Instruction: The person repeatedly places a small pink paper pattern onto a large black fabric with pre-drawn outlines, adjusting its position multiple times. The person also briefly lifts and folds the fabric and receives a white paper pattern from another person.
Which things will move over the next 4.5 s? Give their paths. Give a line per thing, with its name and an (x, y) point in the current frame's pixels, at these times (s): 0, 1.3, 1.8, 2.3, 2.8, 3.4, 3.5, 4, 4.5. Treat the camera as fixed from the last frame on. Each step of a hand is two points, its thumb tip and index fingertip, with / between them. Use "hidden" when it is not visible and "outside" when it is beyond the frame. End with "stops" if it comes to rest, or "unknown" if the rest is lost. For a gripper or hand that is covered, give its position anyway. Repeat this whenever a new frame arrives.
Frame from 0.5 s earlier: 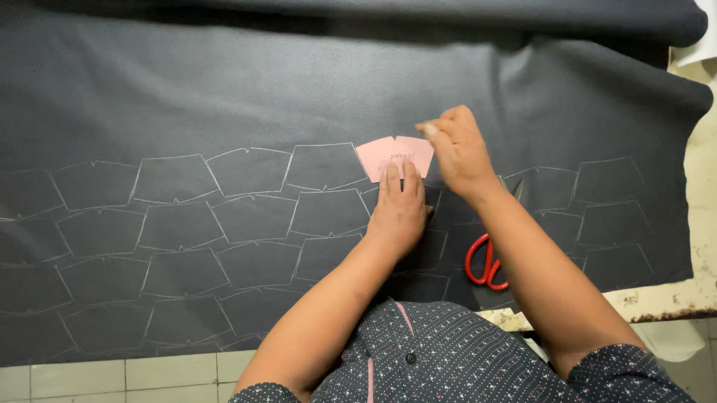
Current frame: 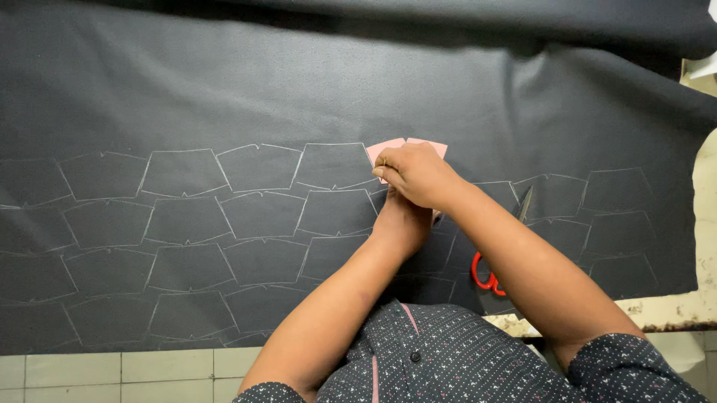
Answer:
pink paper pattern: (407, 156) (398, 159) (400, 158) (406, 158) (408, 160) (409, 161) (409, 161) (412, 160) (427, 159)
thin gold marking pen: (383, 163) (418, 132) (425, 128) (463, 140) (451, 164) (444, 178) (431, 180) (435, 154) (468, 165)
left hand: (430, 207)/(425, 186) (435, 214)/(424, 172) (434, 215)/(423, 172) (424, 193)/(421, 174) (412, 151)/(412, 169) (399, 133)/(410, 160) (399, 132)/(410, 160) (404, 172)/(404, 151) (409, 207)/(395, 168)
right hand: (376, 171)/(381, 171) (407, 135)/(409, 135) (415, 132)/(416, 130) (450, 141)/(451, 139) (444, 164)/(445, 162) (435, 182)/(435, 177) (423, 184)/(424, 178) (427, 167)/(430, 151) (457, 173)/(462, 163)

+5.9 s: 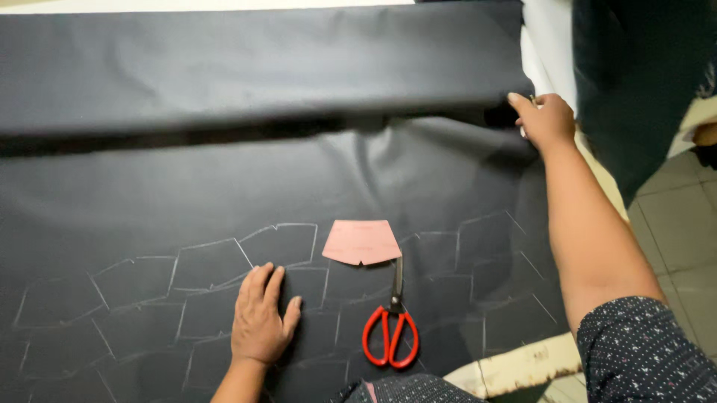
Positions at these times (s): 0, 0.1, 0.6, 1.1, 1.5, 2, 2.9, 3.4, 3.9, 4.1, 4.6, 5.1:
pink paper pattern: (362, 242) (362, 242) (362, 242) (362, 242) (362, 242) (362, 242) (352, 233) stops
thin gold marking pen: (534, 101) (531, 90) (516, 36) (526, 87) (481, 155) (426, 240) (405, 212) (403, 229) stops
large black fabric: (263, 218) (264, 217) (268, 222) (269, 246) stops
left hand: (297, 299)/(277, 268) (297, 300)/(277, 270) (300, 311)/(280, 279) (299, 307)/(281, 275) (304, 306)/(291, 268) (337, 287)/(326, 254) (322, 258)/(314, 247) (321, 256)/(317, 250) (321, 255)/(317, 250) (322, 255)/(318, 251) (320, 255)/(318, 251) (331, 257)/(335, 248)
right hand: (510, 96)/(532, 104) (492, 87)/(511, 96) (480, 45)/(499, 13) (499, 90)/(537, 63) (511, 212)/(519, 192) (411, 245)/(426, 222) (389, 223)/(393, 208) (391, 239)/(386, 221) stops

